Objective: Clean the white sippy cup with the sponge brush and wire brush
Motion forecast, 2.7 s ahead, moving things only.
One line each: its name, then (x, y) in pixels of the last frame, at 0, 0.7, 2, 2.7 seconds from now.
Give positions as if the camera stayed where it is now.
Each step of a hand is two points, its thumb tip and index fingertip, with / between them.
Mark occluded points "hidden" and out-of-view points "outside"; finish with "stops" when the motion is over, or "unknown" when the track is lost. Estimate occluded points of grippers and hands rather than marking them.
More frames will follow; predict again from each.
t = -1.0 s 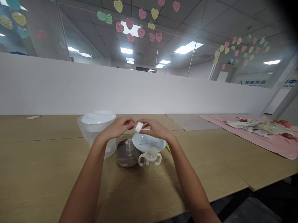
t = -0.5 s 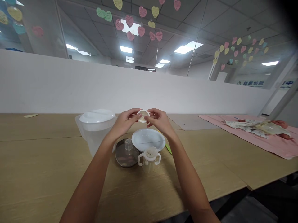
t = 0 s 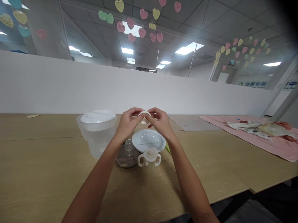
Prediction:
clear silicone nipple: (145, 120) (141, 120) (144, 118) (150, 115)
left hand: (145, 114)/(145, 113) (142, 115)/(143, 113) (142, 115)/(143, 113) (150, 116)/(150, 108)
right hand: (145, 115)/(146, 115) (142, 116)/(143, 115) (144, 116)/(147, 114) (155, 109)/(153, 121)

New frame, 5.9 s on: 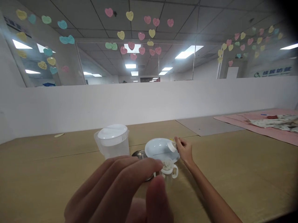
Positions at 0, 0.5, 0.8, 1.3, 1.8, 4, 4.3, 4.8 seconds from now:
white screw collar ring: (171, 147) (171, 159) (164, 164) (162, 163) (163, 162) (160, 162) (160, 164) (163, 162)
clear silicone nipple: (175, 144) (168, 153) (164, 158) (162, 156) (163, 156) (161, 158) (161, 158) (164, 156)
sippy cup with white handles: (167, 171) (165, 172) (164, 173) (162, 171) (162, 173) (159, 168) (160, 172) (162, 171)
right hand: (176, 138)/(179, 147) (172, 155)/(176, 163) (164, 155)/(168, 160) (161, 160)/(162, 158) (168, 152)/(169, 161) (162, 164)/(161, 153) (163, 164)/(160, 151) (167, 157)/(167, 162)

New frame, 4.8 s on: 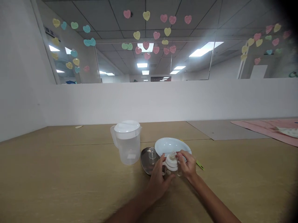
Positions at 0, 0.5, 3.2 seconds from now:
right hand: (178, 156)/(177, 161) (177, 158)/(172, 153) unknown

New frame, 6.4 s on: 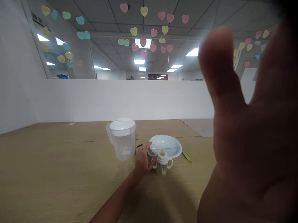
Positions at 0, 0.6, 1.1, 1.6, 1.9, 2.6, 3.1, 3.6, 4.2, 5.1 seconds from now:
clear dome cap: (152, 151) (154, 150) (153, 151) (166, 140) (164, 153) (163, 152) (163, 152) (165, 151) (170, 149) hidden
left hand: (154, 156)/(150, 144) (155, 157)/(151, 145) (156, 156)/(150, 145) (162, 163)/(150, 144) (168, 169)/(157, 145) (167, 169)/(158, 148) (167, 168)/(159, 148) stops

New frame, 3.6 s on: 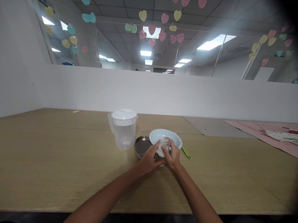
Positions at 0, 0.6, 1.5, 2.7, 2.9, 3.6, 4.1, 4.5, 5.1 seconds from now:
white screw collar ring: (162, 149) (162, 150) (163, 149) (168, 138) (176, 134) (177, 136) (172, 138) (175, 139) (171, 142)
clear silicone nipple: hidden (162, 145) (164, 144) (169, 135) (182, 132) (181, 132) (177, 134) (174, 135) hidden
left hand: (165, 162)/(161, 142) (165, 162)/(160, 142) (165, 161)/(160, 140) (165, 162)/(158, 140) (165, 162)/(158, 140) (165, 161)/(158, 140) (175, 139)/(174, 135) (175, 133)/(174, 133) (158, 138)/(160, 137)
right hand: (164, 147)/(166, 139) (172, 145)/(168, 140) (163, 150)/(160, 144) (167, 141)/(167, 133) (175, 137)/(175, 132) (175, 136)/(175, 134) (171, 141)/(174, 133) (172, 141)/(176, 133) (168, 141)/(173, 140)

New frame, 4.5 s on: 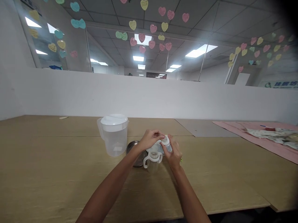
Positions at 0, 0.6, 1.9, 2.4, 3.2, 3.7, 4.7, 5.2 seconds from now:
white screw collar ring: (165, 142) (163, 145) (160, 149) stops
clear pitcher with white lid: (115, 134) (115, 134) (120, 131) (132, 126) (130, 124) (131, 125) (128, 137) (125, 131)
left hand: (165, 137)/(164, 137) (149, 142)/(151, 141) (117, 115)/(117, 117) (146, 122)/(142, 117) (146, 123)/(141, 118) (147, 124)/(142, 117) (149, 126)/(143, 124) (127, 114)/(125, 118)
right hand: (162, 145)/(166, 136) (160, 144)/(164, 143) (177, 150)/(178, 150) (174, 151)/(176, 152) stops

